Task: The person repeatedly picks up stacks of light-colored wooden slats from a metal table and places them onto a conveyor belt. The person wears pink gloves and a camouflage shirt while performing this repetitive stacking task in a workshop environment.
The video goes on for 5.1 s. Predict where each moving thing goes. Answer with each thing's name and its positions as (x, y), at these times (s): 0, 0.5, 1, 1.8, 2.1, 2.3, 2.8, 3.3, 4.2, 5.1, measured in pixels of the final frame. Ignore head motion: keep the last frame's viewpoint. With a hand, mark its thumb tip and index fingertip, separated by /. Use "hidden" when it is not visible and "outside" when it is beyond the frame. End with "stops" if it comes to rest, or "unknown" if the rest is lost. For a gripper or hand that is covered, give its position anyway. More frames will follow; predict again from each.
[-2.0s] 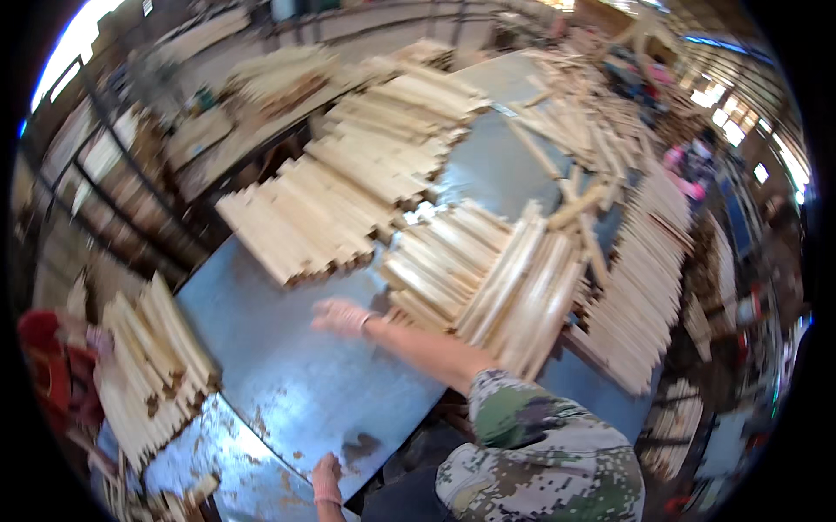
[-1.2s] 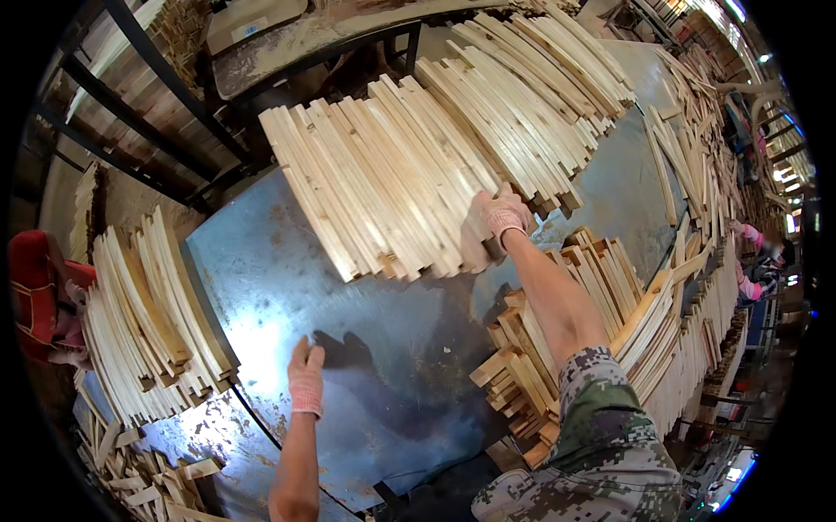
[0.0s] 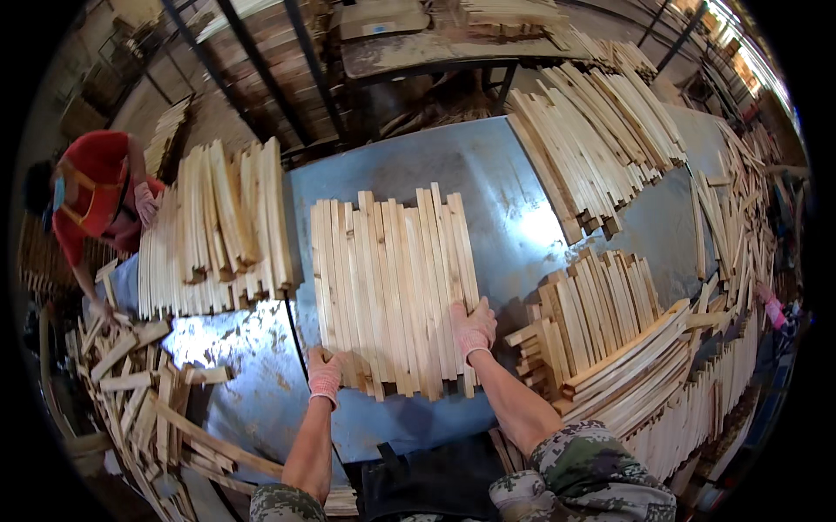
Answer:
batch of light wooden slats: (395, 290) (399, 425) (405, 431) (381, 496) outside outside hidden hidden hidden hidden
left hand: (342, 354)/(327, 352) (355, 454)/(345, 455) (358, 434)/(333, 415) (369, 510)/(354, 493) outside outside unknown
right hand: (457, 303)/(488, 298) (482, 416)/(499, 407) (487, 402)/(484, 408) (469, 443)/(463, 438) (365, 506)/(372, 497) outside outside unknown

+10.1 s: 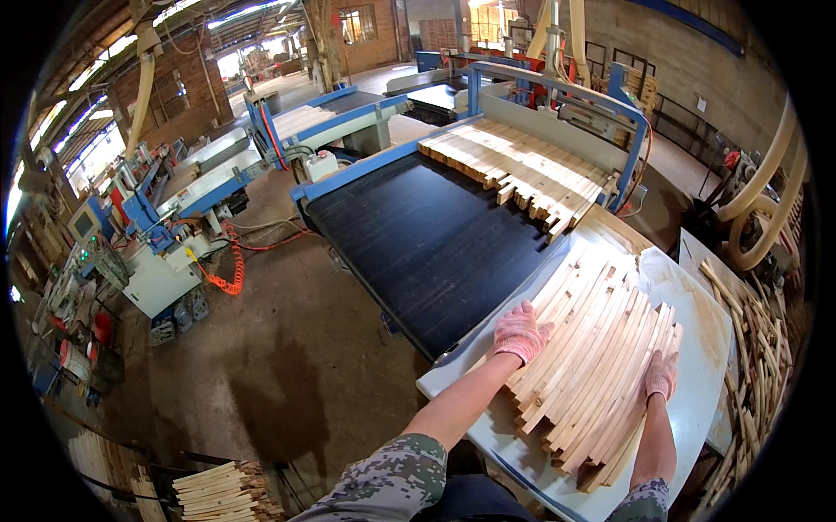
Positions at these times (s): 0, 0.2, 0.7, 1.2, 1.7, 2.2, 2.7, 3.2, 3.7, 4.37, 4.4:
left hand: (551, 324)/(524, 303) (548, 324)/(522, 305) (551, 322)/(524, 300) (555, 322)/(529, 302) (544, 327)/(517, 306) (542, 327)/(514, 307) (542, 331)/(514, 306) (532, 332)/(514, 299) (534, 328)/(516, 299) (582, 400)/(566, 371) (586, 407)/(570, 377)
right hand: (660, 353)/(679, 352) (658, 351)/(677, 350) (660, 347)/(678, 346) (664, 350)/(681, 350) (657, 355)/(678, 355) (655, 354)/(675, 356) (655, 355)/(676, 356) (652, 397)/(648, 409) (630, 402)/(633, 409) (613, 392)/(607, 390) (613, 392)/(607, 390)

